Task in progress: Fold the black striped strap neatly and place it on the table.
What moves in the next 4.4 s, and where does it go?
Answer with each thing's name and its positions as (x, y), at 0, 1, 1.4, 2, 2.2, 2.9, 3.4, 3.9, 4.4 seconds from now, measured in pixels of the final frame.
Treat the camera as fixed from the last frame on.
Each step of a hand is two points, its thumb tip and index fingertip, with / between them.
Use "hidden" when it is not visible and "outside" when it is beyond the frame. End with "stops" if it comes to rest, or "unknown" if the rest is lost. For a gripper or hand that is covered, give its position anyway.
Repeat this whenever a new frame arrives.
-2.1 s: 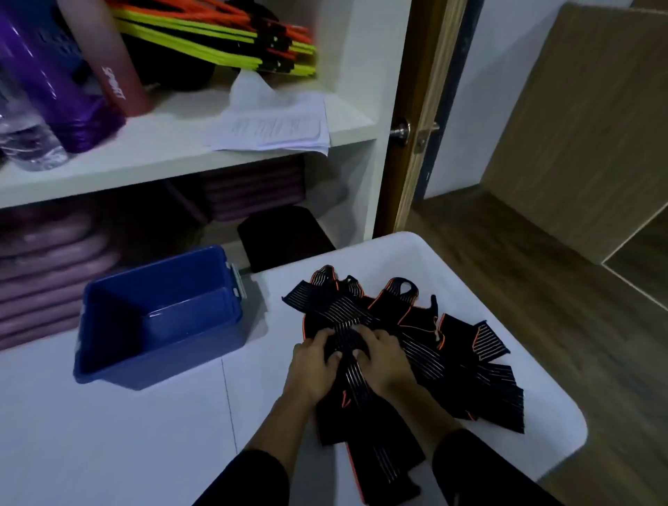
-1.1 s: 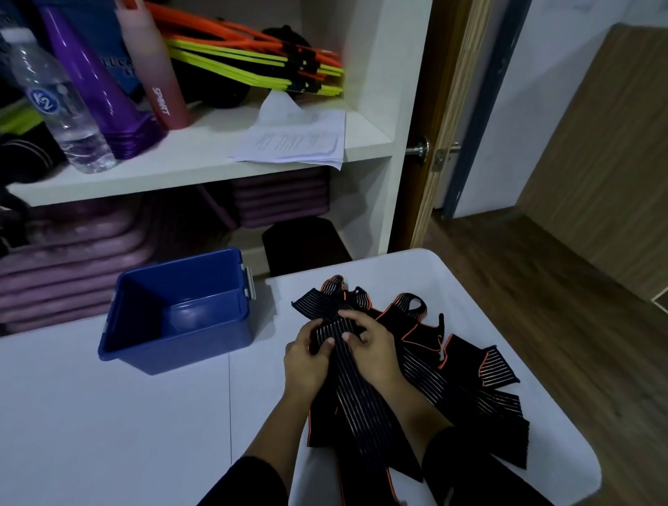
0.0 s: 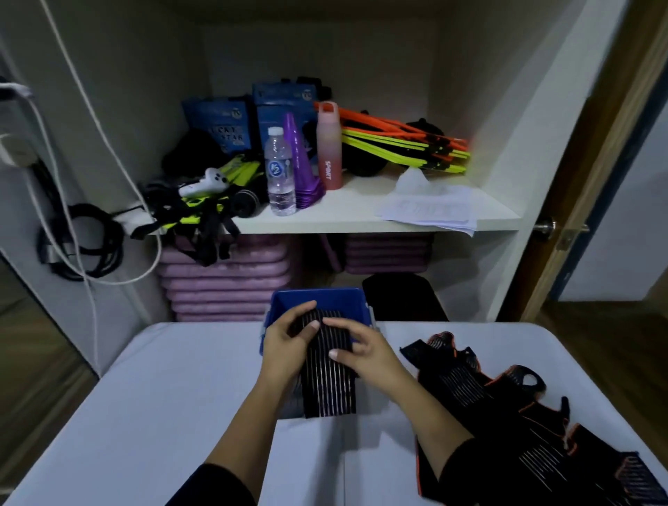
black striped strap: (327, 360) (191, 280) (202, 381) (208, 436) (209, 435) (208, 419) stops
black striped strap: (464, 386) (464, 386) (464, 386) (464, 386) (464, 386) (464, 386) (464, 386) (486, 411) (491, 411)
left hand: (316, 325)/(320, 303) (163, 270)/(157, 237) (177, 379)/(177, 347) outside/(188, 463) outside/(195, 477) (325, 461)/(339, 455) (469, 439)/(472, 424) (524, 459)/(511, 428) (516, 447)/(513, 414)
right hand: (331, 353)/(322, 321) (177, 275)/(182, 238) (192, 387)/(202, 346) outside/(211, 452) outside/(213, 474) (381, 454)/(380, 441) (516, 440)/(517, 426) (535, 445)/(521, 427) (526, 420)/(516, 404)

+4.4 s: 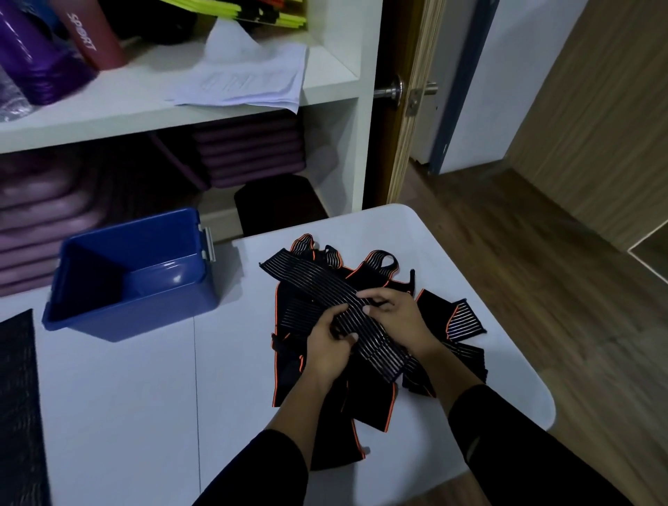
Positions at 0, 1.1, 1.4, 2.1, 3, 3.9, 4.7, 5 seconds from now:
black striped strap: (342, 305) (74, 315) outside outside (24, 435) (35, 440) (69, 409) (64, 412)
left hand: (355, 335)/(352, 306) outside outside outside outside outside outside outside
right hand: (364, 308)/(355, 295) outside outside outside outside/(30, 487) (18, 454)/(36, 424) (8, 342)/(25, 318) (12, 348)/(19, 319)

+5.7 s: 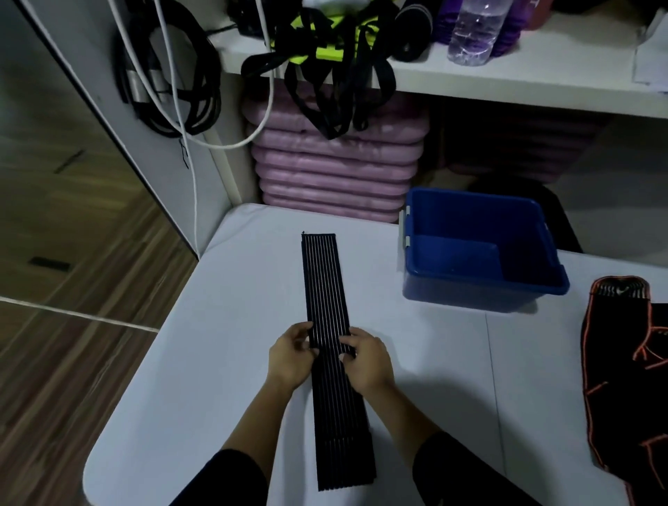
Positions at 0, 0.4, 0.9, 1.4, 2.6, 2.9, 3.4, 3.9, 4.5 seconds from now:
black striped strap: hidden hidden hidden hidden (336, 423) (336, 405) (334, 404) (333, 395) (326, 363)
black striped strap: (331, 349) (332, 358) (336, 372) (338, 377) (329, 338) (324, 331) (321, 331) (320, 335) (321, 323)
left hand: (313, 352)/(312, 328) (319, 393)/(313, 367) (343, 481)/(342, 446) outside/(337, 469) (330, 418)/(325, 399) (321, 385)/(314, 358) (334, 422)/(324, 375) (324, 379)/(319, 367) (316, 355)/(312, 350)
right hand: (344, 353)/(338, 335) (346, 383)/(346, 360) (350, 491)/(344, 437) (359, 489)/(350, 446) (351, 409)/(348, 391) (345, 378)/(345, 364) (340, 416)/(335, 373) (338, 379)/(334, 358) (334, 347)/(337, 346)

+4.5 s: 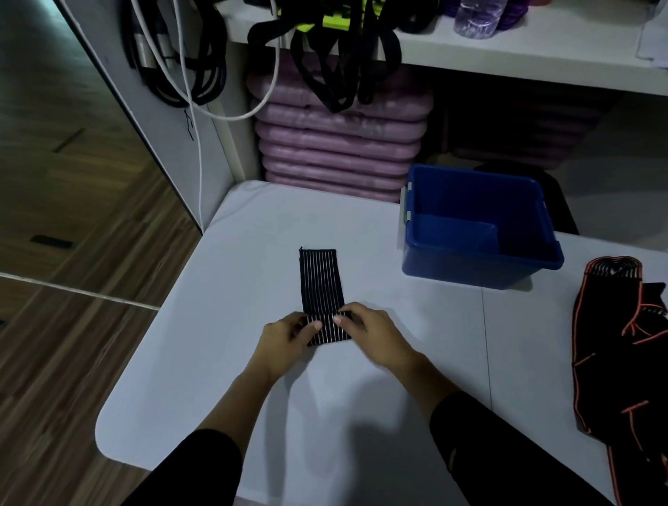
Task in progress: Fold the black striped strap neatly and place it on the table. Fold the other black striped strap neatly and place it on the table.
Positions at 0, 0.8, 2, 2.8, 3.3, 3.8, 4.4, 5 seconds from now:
black striped strap: (328, 329) (325, 300) (327, 300) (272, 241) (262, 235) stops
black striped strap: (323, 292) (323, 278) (328, 298) (272, 241) (262, 235) stops
left hand: (318, 323)/(313, 319) (314, 308)/(311, 297) (320, 298)/(313, 277) (260, 230)/(250, 223) (251, 226)/(245, 220) (282, 262)/(288, 253) (549, 392)/(563, 399) outside
right hand: (335, 316)/(337, 316) (337, 308)/(336, 289) (327, 311)/(334, 280) (277, 246)/(291, 226) (259, 232)/(281, 220) (320, 261)/(327, 249) (620, 411)/(600, 400) outside

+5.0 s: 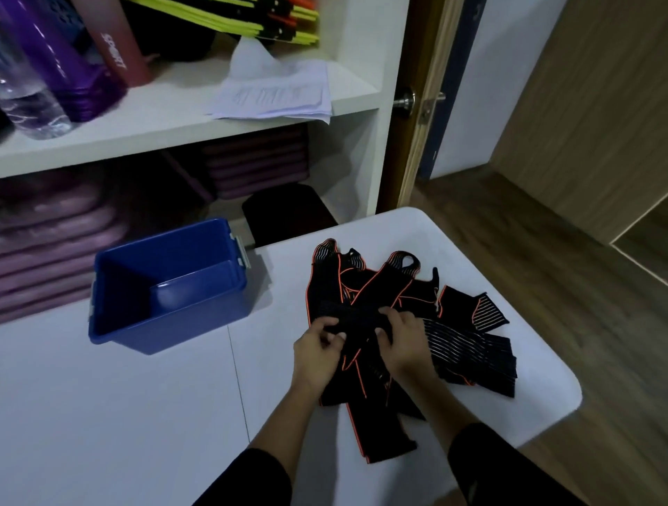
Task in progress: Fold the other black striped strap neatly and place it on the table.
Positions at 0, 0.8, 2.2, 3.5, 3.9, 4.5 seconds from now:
black striped strap: (444, 344) (401, 325) outside (32, 434) (23, 441) (15, 447)
left hand: (340, 333)/(339, 323) (377, 315)/(366, 300) outside (24, 465)/(21, 439) outside/(47, 475) outside/(33, 488)
right hand: (379, 330)/(382, 312) (385, 314)/(381, 291) (33, 376)/outside (49, 454)/(70, 393) (88, 499)/(85, 435) (73, 480)/(43, 470)

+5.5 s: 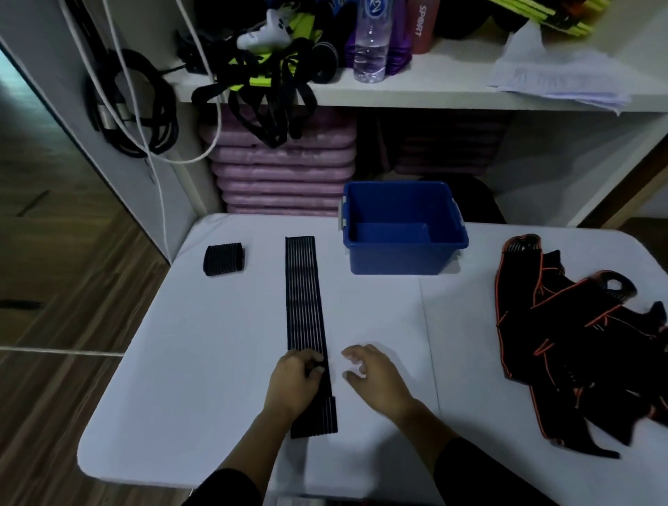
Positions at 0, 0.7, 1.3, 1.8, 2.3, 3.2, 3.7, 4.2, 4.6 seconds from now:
black striped strap: (307, 329) (311, 316) stops
black striped strap: hidden outside (659, 353) outside (616, 274) (290, 208) (297, 264) (300, 308) (301, 323)
left hand: (317, 367)/(322, 358) (556, 356)/(559, 343) (638, 370)/(628, 347) (631, 322)/(639, 297) (544, 245)/(549, 222) (288, 208)/(272, 164) (295, 269)/(285, 231) (305, 368)/(298, 331) (290, 362)/(298, 329)
right hand: (344, 371)/(342, 350) (619, 361)/(615, 347) (648, 359)/(632, 347) (654, 305)/(642, 287) (556, 260)/(549, 216) (305, 212)/(302, 166) (313, 274)/(312, 234) (319, 351)/(317, 322) (316, 384)/(313, 345)

